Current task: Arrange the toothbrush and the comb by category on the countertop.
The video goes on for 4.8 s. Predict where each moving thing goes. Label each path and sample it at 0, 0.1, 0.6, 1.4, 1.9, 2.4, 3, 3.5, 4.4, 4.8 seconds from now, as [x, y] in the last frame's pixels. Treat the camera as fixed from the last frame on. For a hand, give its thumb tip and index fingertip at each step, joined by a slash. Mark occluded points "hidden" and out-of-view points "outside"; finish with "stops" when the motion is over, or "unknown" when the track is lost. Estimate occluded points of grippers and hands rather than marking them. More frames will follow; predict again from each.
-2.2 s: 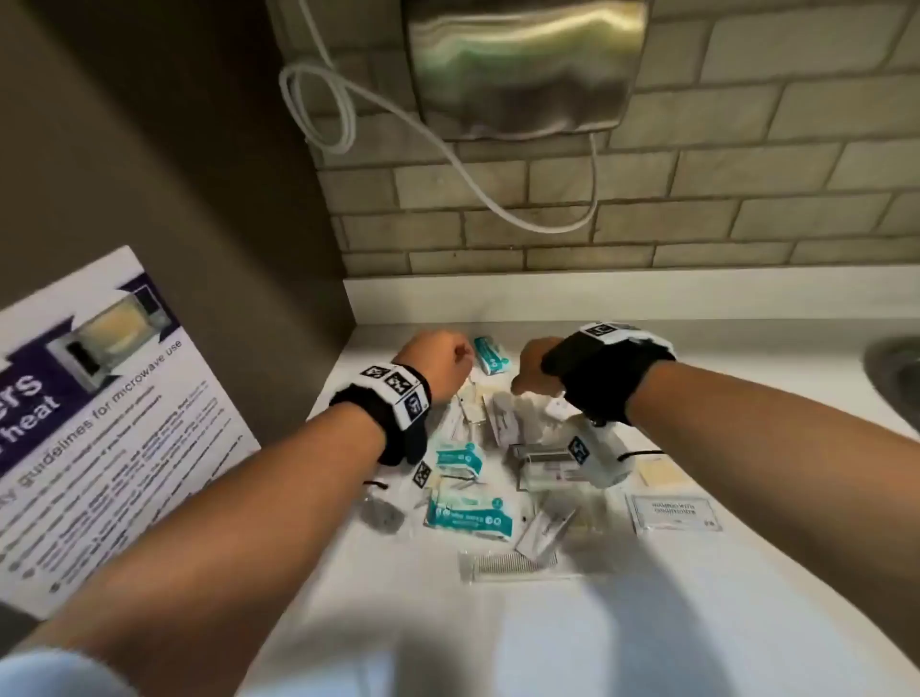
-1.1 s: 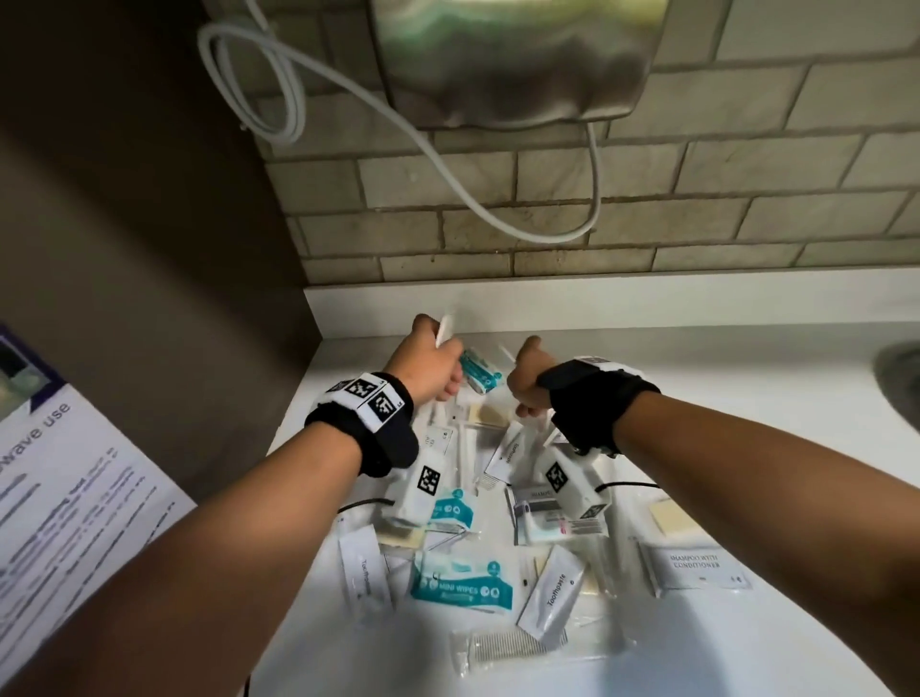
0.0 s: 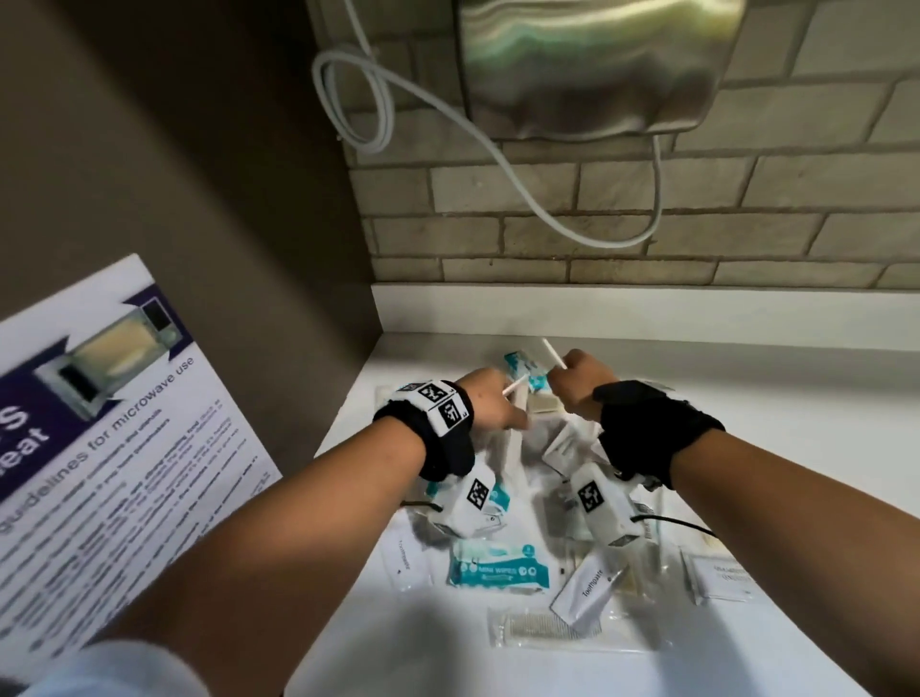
bunch of wrapped white combs: [496, 417] [479, 405] [363, 407] [402, 452] [407, 412] [404, 431] [411, 473] [406, 423] [450, 365] [413, 313]
bunch of wrapped toothbrushes: [582, 395] [580, 402] [518, 439] [530, 441] [561, 464] [475, 462] [509, 476] [518, 470] [516, 437] [531, 447]
white and teal wipes pack: hidden hidden [408, 402] [408, 402] [408, 402] [408, 402] [408, 402] [442, 413] [448, 397] [450, 392]
left hand: [529, 425]/[519, 418] [500, 390]/[493, 389] [394, 392]/[381, 397] [419, 451]/[404, 443] [436, 412]/[413, 410] [424, 415]/[413, 418] [437, 469]/[408, 444] [417, 427]/[401, 428] [500, 351]/[479, 363] [446, 311]/[439, 318]
right hand: [552, 373]/[556, 380] [548, 378]/[555, 382] [491, 431]/[512, 438] [519, 423]/[527, 425] [556, 438]/[566, 431] [462, 422]/[487, 423] [487, 454]/[510, 437] [499, 437]/[506, 420] [490, 384]/[503, 363] [502, 388]/[514, 367]

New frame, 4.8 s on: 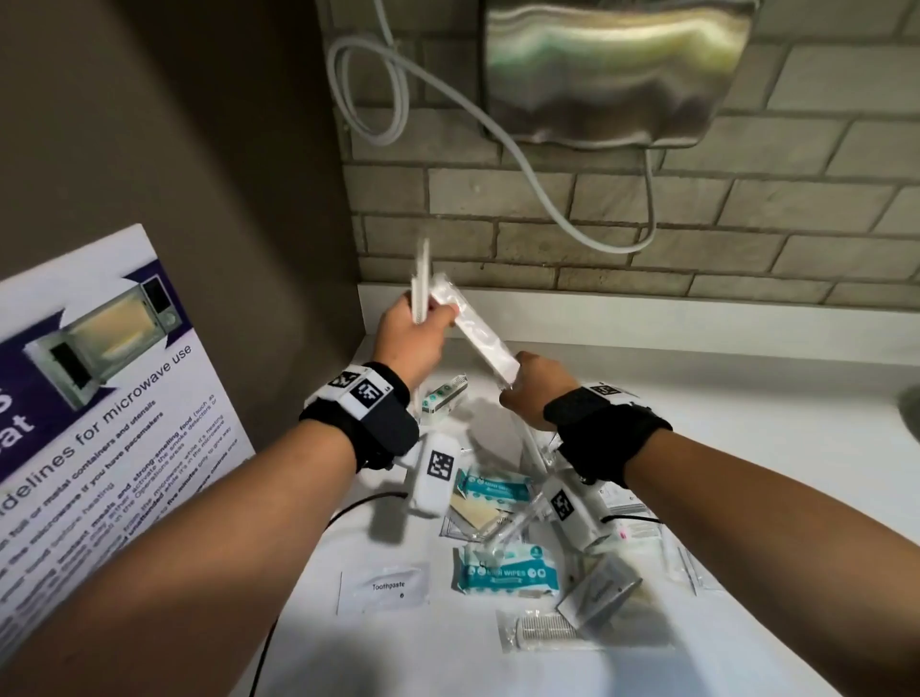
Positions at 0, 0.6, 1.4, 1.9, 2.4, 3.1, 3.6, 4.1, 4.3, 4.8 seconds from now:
bunch of wrapped white combs: [420, 309] [446, 403] [480, 390] [489, 392] [537, 393] [513, 414] [497, 424] [602, 608] [599, 588] [626, 529]
bunch of wrapped toothbrushes: [532, 448] [572, 473] [580, 420] [629, 352] [673, 499] [606, 432] [588, 386] [661, 374] [703, 368] [788, 441]
wrapped white comb: [582, 629] [582, 629] [582, 629] [582, 629] [582, 629] [582, 629] [582, 629] [614, 625] [607, 612] hidden
left hand: [453, 308]/[446, 315] [454, 361]/[461, 368] [487, 351]/[493, 354] [495, 351]/[502, 354] [554, 351]/[555, 360] [535, 359]/[529, 367] [543, 425]/[524, 417] [641, 666]/[627, 626] [633, 649]/[613, 596] [652, 570]/[635, 539]
right hand: [503, 389]/[513, 369] [552, 406]/[572, 404] [558, 416]/[573, 398] [597, 331]/[608, 337] [655, 476]/[670, 484] [582, 429]/[587, 420] [572, 380]/[592, 366] [635, 371]/[658, 371] [673, 357]/[693, 357] [754, 422]/[755, 412]

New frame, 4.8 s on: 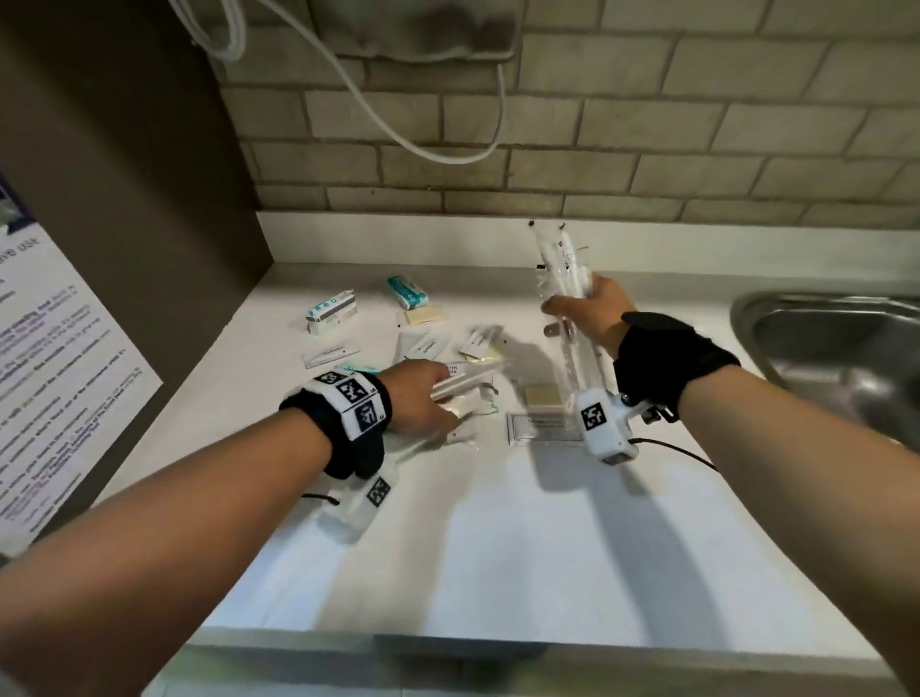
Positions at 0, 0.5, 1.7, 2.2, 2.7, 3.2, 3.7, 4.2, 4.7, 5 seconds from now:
bunch of wrapped white combs: [443, 391] [553, 326] [453, 315] [353, 303] [350, 296] [335, 295] [448, 310] [509, 354] [522, 374] [517, 374]
bunch of wrapped toothbrushes: [572, 316] [654, 372] [648, 361] stops
teal mini wipes pack: [360, 434] [360, 434] [360, 434] [298, 442] [297, 429] stops
shampoo and conditioner sachet: [543, 428] [543, 428] [495, 421] hidden hidden hidden hidden hidden hidden hidden
small wrapped yellow soap: [542, 395] [542, 395] [506, 388] [440, 391] [373, 393] stops
left hand: [458, 418]/[453, 399] [575, 311]/[554, 288] [472, 303]/[465, 285] [377, 287]/[377, 271] [375, 281]/[375, 268] [356, 278]/[354, 263] [479, 303]/[455, 283] [517, 349]/[515, 352] [512, 354]/[501, 360] [493, 350]/[468, 333]
right hand: [547, 302]/[552, 295] [634, 360]/[671, 340] [511, 431]/[522, 368] [354, 427]/[377, 364] [434, 363]/[469, 341] [345, 365]/[359, 341] [466, 350]/[470, 328] [564, 355]/[548, 353] [545, 356]/[542, 350] [532, 405]/[529, 378]

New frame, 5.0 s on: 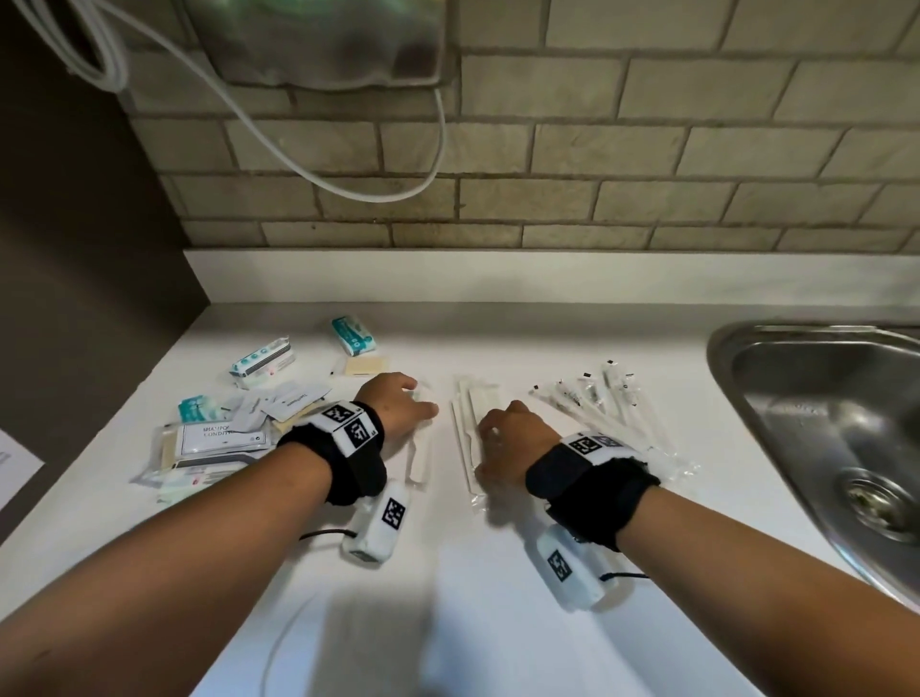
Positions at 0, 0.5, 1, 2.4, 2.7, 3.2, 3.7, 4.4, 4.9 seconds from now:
bunch of wrapped white combs: [464, 437] [462, 424] [429, 435] hidden hidden [488, 427] stops
bunch of wrapped toothbrushes: [615, 417] [615, 417] [615, 417] [616, 434] [616, 433] [606, 438] [604, 433] [620, 443] [615, 440]
left hand: [439, 406]/[415, 384] [503, 482]/[510, 431] [435, 485]/[452, 435] [557, 404]/[580, 400] [569, 387]/[566, 374] [526, 428]/[547, 405] [578, 420]/[585, 404] [661, 496]/[649, 470] [662, 500]/[646, 463]
right hand: [482, 472]/[482, 437] [528, 432]/[539, 403] [476, 468]/[483, 453] [665, 398]/[670, 385] [661, 404]/[676, 403] [661, 409]/[659, 411] [668, 409]/[663, 388] [665, 429]/[648, 398] [672, 434]/[643, 405]

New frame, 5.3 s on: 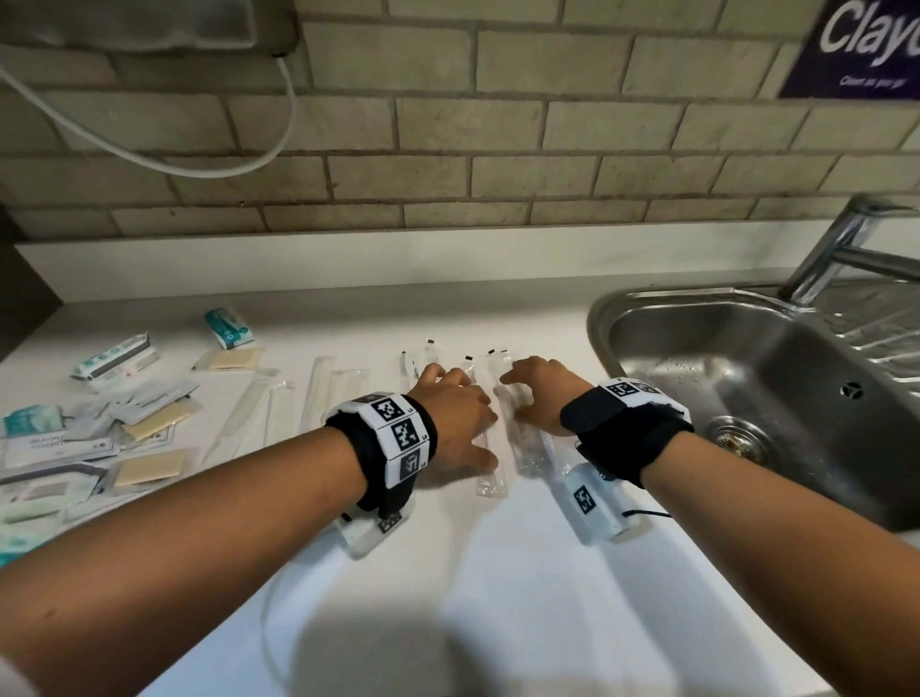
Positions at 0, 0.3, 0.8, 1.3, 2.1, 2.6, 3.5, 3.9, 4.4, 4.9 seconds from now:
bunch of wrapped toothbrushes: [493, 417] [495, 414] [492, 413] [462, 412] [465, 415] [487, 414] [447, 416] [443, 411] [447, 410] [459, 411]
left hand: [501, 459]/[483, 433] [497, 456]/[477, 430] [499, 456]/[479, 425] [454, 441]/[446, 393] [469, 458]/[456, 411] [499, 454]/[497, 403] [433, 432]/[427, 397] [433, 447]/[422, 405] [443, 441]/[435, 387] [455, 456]/[450, 397]
right hand: [517, 408]/[500, 376] [522, 419]/[505, 385] [515, 414]/[496, 381] [480, 435]/[471, 407] [475, 423]/[463, 375] [507, 434]/[509, 383] [450, 438]/[437, 383] [450, 442]/[439, 390] [455, 432]/[453, 379] [473, 444]/[473, 402]

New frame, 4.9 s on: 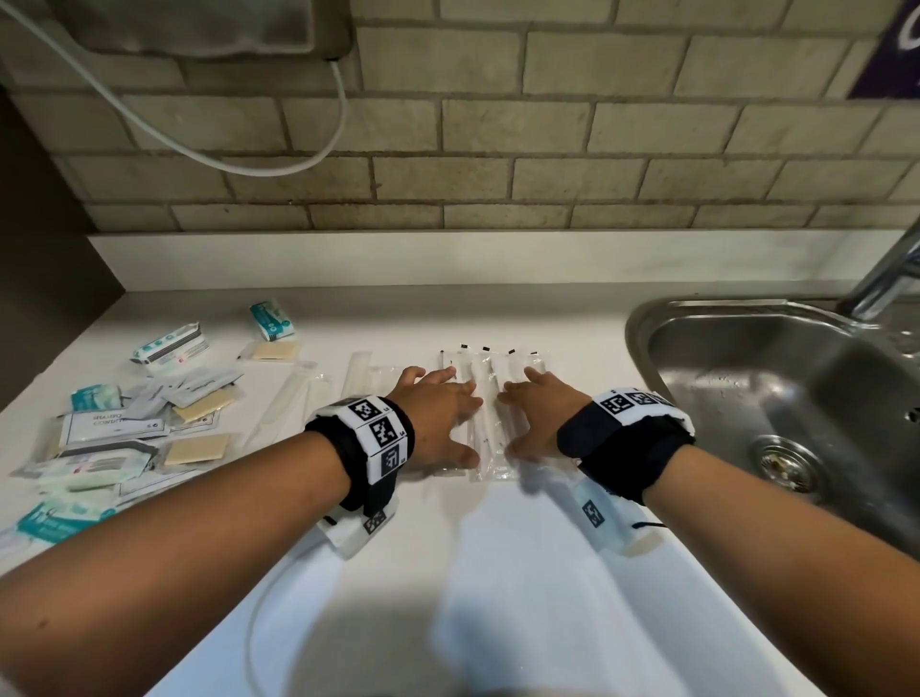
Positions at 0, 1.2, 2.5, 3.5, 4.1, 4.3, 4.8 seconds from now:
bunch of wrapped white combs: [342, 391] [342, 391] [342, 391] [342, 391] [312, 406] [305, 403] [288, 409]
bunch of wrapped toothbrushes: [492, 412] [529, 412] [513, 417] [471, 415] [491, 402] stops
left hand: [486, 458]/[483, 399] [551, 459]/[541, 416] [515, 433]/[513, 384] [459, 439]/[453, 392] [337, 451]/[350, 420] [341, 454]/[346, 428] [320, 467]/[339, 433]
right hand: [505, 447]/[506, 405] [564, 432]/[552, 398] [543, 404]/[520, 368] [485, 429]/[473, 393] [356, 456]/[361, 444] [352, 439]/[368, 448] [371, 419]/[380, 408]

